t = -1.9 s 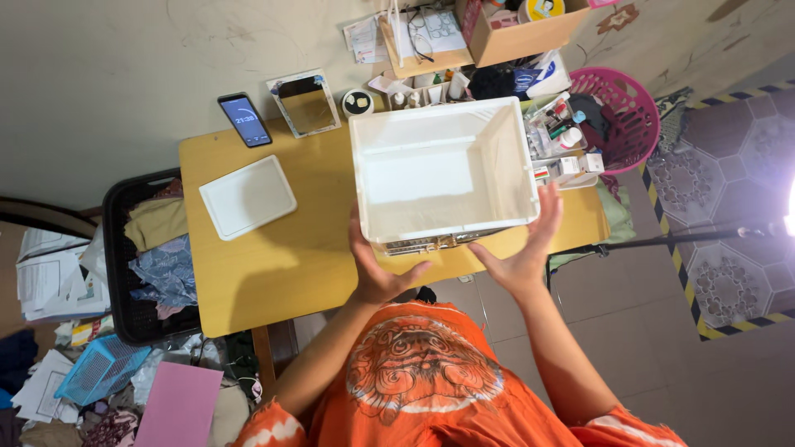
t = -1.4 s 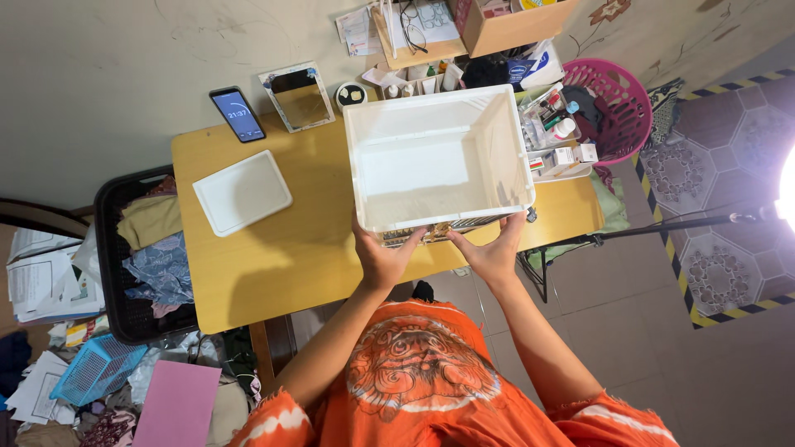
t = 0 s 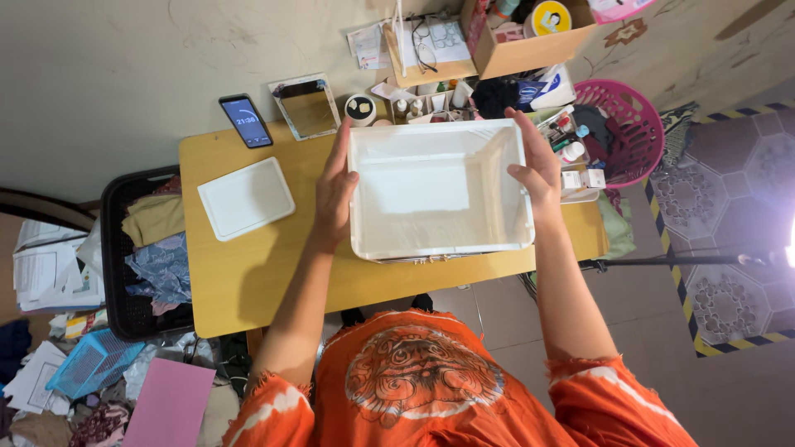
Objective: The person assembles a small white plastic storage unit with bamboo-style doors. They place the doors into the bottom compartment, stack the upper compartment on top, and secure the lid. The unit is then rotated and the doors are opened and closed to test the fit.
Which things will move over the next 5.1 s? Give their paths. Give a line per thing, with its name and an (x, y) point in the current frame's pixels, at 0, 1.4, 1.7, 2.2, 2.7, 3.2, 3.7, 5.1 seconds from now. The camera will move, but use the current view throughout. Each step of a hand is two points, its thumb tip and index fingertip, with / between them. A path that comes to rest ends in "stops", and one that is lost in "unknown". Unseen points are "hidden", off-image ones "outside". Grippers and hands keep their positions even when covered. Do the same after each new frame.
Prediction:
white plastic storage unit: (437, 192) (425, 183) (405, 182) (397, 187) (389, 191) (382, 193) (396, 180) (336, 200)
left hand: (355, 170)/(348, 122) (348, 200)/(365, 193) (334, 197)/(350, 187) (305, 164)/(322, 133) (316, 168)/(313, 120) (311, 167)/(312, 123) (287, 220)/(297, 203) (231, 237)/(221, 237)
right hand: (515, 175)/(516, 114) (479, 214)/(474, 199) (466, 209)/(459, 199) (504, 174)/(489, 140) (482, 167)/(486, 114) (475, 165)/(479, 118) (486, 207)/(484, 193) (295, 208)/(299, 197)

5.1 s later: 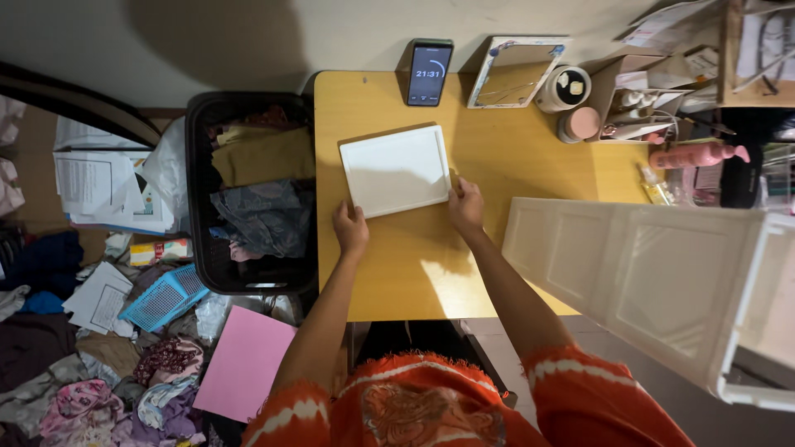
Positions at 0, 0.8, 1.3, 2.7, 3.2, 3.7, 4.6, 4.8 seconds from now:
white plastic lid: (395, 171) (400, 184) (419, 242) outside outside outside outside outside
left hand: (359, 205)/(343, 199) (356, 212)/(353, 205) (372, 262)/(370, 248) (479, 413)/(477, 364) outside outside outside outside
right hand: (451, 190)/(458, 177) (450, 201)/(449, 188) (471, 261)/(475, 246) outside outside outside outside outside

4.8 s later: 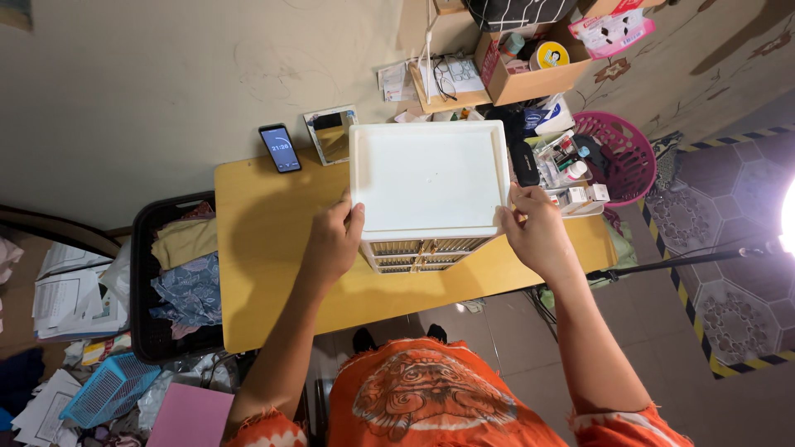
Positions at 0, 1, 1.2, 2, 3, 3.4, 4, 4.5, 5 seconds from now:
white plastic storage unit: (425, 247) (425, 247) (425, 247) (425, 247) (425, 247) (425, 247) (425, 247) (428, 238) (401, 231)
left hand: (360, 205)/(359, 187) (393, 173)/(365, 131) (392, 179)/(364, 137) (352, 214)/(341, 179) (398, 267)/(388, 261) (423, 255)/(415, 249) (399, 273)/(372, 256) (384, 250)/(358, 224) (343, 212)/(342, 184)
right hand: (501, 209)/(506, 190) (462, 161)/(480, 124) (456, 171)/(482, 126) (529, 200)/(517, 178) (475, 251)/(477, 247) (430, 250)/(437, 245) (480, 251)/(490, 243) (485, 249)/(490, 231) (453, 282)/(454, 258)

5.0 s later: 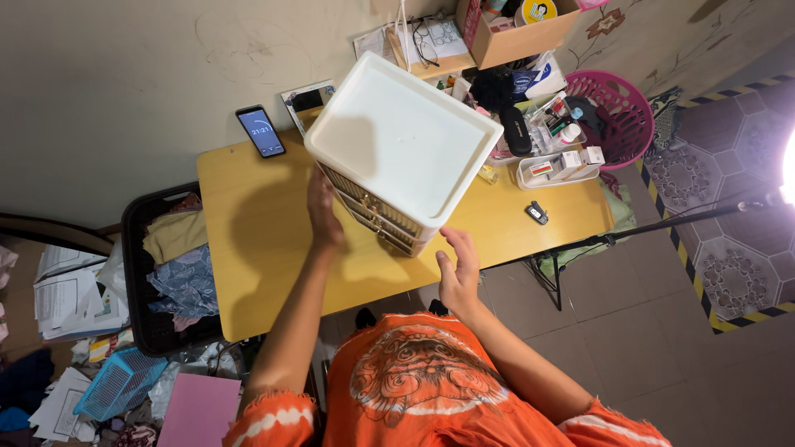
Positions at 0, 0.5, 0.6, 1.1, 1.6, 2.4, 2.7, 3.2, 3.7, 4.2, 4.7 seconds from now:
white plastic storage unit: (385, 205) (383, 210) (383, 211) (401, 219) (408, 217) (375, 214) (383, 212) (398, 204) (417, 180) (407, 186) (402, 195)
white plastic lid: (404, 138) (401, 135) (400, 137) (403, 140) (397, 136) (388, 133) (385, 127) (383, 123) (399, 113) (419, 115) (418, 124)
left hand: (323, 189)/(321, 159) (382, 253)/(372, 227) (393, 257)/(385, 228) (402, 253)/(392, 225) (352, 237)/(374, 239) (318, 214)/(324, 195) (378, 248)/(359, 226) (397, 241)/(373, 220) (352, 220)/(357, 199) (332, 177)/(345, 158) (326, 136)/(342, 120)
right hand: (443, 255)/(442, 230) (480, 180)/(475, 155) (479, 178)/(472, 155) (479, 179)/(467, 167) (462, 224)/(455, 207) (440, 225)/(436, 206) (472, 135)/(468, 115) (465, 116)/(447, 106) (485, 165)/(476, 150) (467, 229)/(474, 200) (433, 262)/(445, 226)

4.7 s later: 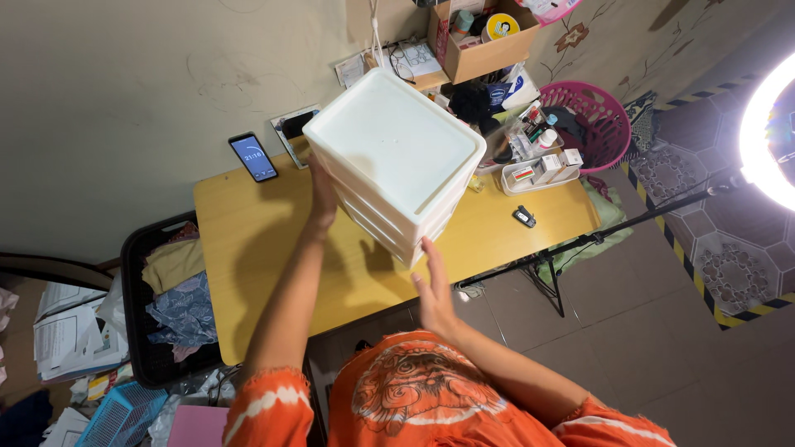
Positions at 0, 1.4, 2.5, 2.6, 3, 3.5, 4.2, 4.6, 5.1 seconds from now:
white plastic storage unit: (385, 211) (388, 232) (391, 226) (393, 221) (388, 202) (376, 214) stops
white plastic lid: (395, 143) (397, 149) (384, 154) (385, 149) (385, 132) (373, 150) stops
bamboo-style door: hidden hidden (354, 261) (354, 261) (354, 261) (354, 261) (331, 236) (338, 227) (356, 222)
bamboo-style door: hidden hidden (426, 203) (426, 203) (426, 203) (426, 203) (416, 207) (434, 217) (452, 225)
left hand: (310, 160)/(326, 145) (332, 212)/(338, 192) (365, 251)/(354, 229) (356, 243)/(349, 220) (330, 211)/(332, 187) (383, 225)/(366, 215) (394, 210)/(387, 212) (396, 212)/(388, 216) (397, 214)/(389, 221)
right hand: (418, 275)/(429, 239) (424, 255)/(440, 220) (464, 187)/(463, 166) (463, 190)/(465, 168) (449, 206)/(459, 182) (413, 214)/(419, 209) (399, 208)/(406, 207) (424, 239)/(430, 232) (468, 248)/(471, 242)

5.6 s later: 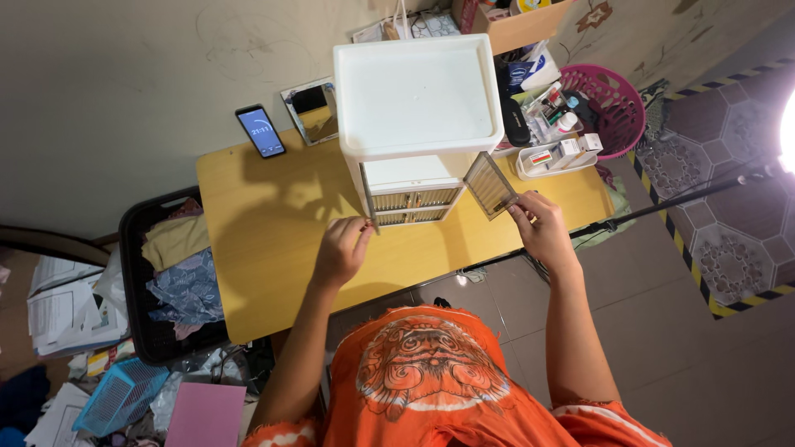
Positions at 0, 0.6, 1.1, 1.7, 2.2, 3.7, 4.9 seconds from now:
bamboo-style door: (369, 196) (372, 190) (387, 174) (384, 187) stops
bamboo-style door: (489, 185) (472, 188) (450, 170) (446, 182) stops
bamboo-style door: (391, 201) (391, 201) (391, 201) (391, 201) (382, 208) (378, 223) (388, 218)
bamboo-style door: (436, 196) (436, 196) (436, 196) (436, 196) (438, 208) (444, 220) (437, 214)
left hand: (372, 229)/(369, 225) (387, 224)/(383, 221) (413, 184)/(409, 188) (410, 206)/(404, 198) (411, 216)/(404, 221) (395, 244)/(392, 242) (401, 240)/(395, 237)
right hand: (510, 207)/(507, 200) (481, 217)/(482, 209) (427, 186)/(432, 186) (429, 202)/(436, 195) (416, 218)/(420, 217) (438, 244)/(440, 240) (418, 236)/(422, 232)

